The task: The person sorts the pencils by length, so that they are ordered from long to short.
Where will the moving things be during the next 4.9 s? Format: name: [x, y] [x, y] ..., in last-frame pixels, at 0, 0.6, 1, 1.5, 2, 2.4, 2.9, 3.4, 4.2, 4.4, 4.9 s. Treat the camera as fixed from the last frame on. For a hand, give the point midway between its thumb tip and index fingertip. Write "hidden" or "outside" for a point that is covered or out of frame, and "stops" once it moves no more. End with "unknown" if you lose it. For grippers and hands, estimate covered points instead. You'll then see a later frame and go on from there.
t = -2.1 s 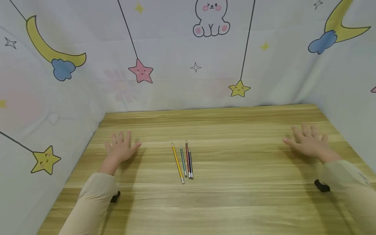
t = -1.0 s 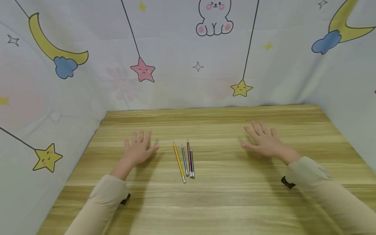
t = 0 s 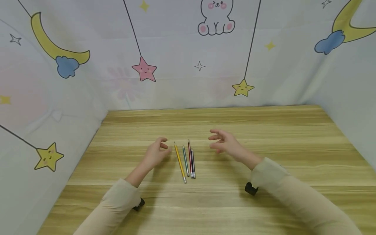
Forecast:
yellow pencil: [180, 163] [180, 163] [180, 163] [180, 163] [181, 163] [180, 163] [179, 163] [179, 163] [190, 155] [195, 156] [208, 158]
red and black striped pencil: [190, 158] [190, 158] [190, 158] [190, 158] [190, 159] [190, 159] [191, 159] [191, 159] [199, 154] [202, 155] [215, 158]
left hand: [167, 144] [174, 150] [176, 151] [177, 152] [177, 152] [177, 151] [176, 151] [176, 151] [187, 146] [191, 146] [205, 147]
right hand: [206, 137] [192, 146] [188, 150] [185, 149] [185, 149] [184, 151] [185, 153] [186, 154] [193, 147] [197, 149] [209, 151]

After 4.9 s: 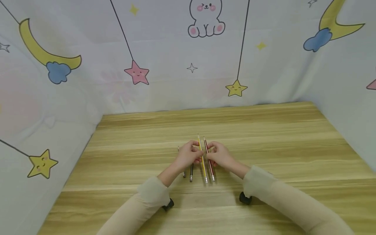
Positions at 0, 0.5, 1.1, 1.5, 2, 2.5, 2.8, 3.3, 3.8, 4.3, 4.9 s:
yellow pencil: [203, 159] [214, 157] [223, 148] [222, 145] stops
red and black striped pencil: [209, 159] [222, 159] [232, 156] [234, 154] [236, 155] [234, 155] [232, 151] [228, 144] [226, 144] stops
left hand: [199, 148] [211, 146] [219, 138] [218, 137] stops
right hand: [203, 152] [216, 152] [225, 148] [229, 147] [229, 148] [228, 146] [226, 143] [223, 136] [220, 136] stops

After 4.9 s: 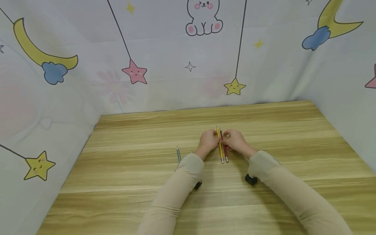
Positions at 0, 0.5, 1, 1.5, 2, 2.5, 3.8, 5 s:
green striped pencil: [179, 155] [179, 155] [179, 155] [179, 155] [179, 155] [176, 164] [176, 163] [161, 160]
short dark blue pencil: hidden hidden [191, 166] [191, 166] [191, 166] [191, 166] [184, 173] [175, 174]
left hand: [215, 135] [214, 136] [206, 133] [188, 136] [176, 146] [177, 153] [177, 155] [163, 152]
right hand: [219, 138] [221, 137] [213, 136] [196, 148] [187, 155] [185, 157] [187, 158] [174, 171]

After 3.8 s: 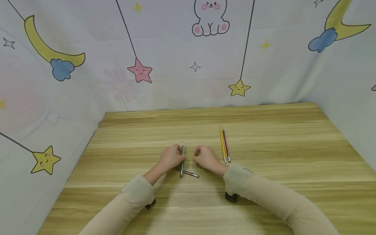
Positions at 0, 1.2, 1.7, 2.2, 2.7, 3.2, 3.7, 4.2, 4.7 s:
green striped pencil: [182, 160] [168, 157] [173, 154] [184, 151] [197, 153] [209, 154] [222, 151] [230, 146] [233, 144]
short dark blue pencil: [187, 172] [178, 173] [188, 164] [197, 155] [202, 153] [211, 152] [225, 150] [236, 147] [240, 147]
left hand: [180, 154] [167, 150] [171, 149] [180, 146] [192, 148] [203, 149] [215, 147] [224, 143] [228, 142]
right hand: [191, 157] [178, 170] [185, 167] [193, 156] [198, 154] [207, 154] [221, 151] [231, 147] [235, 147]

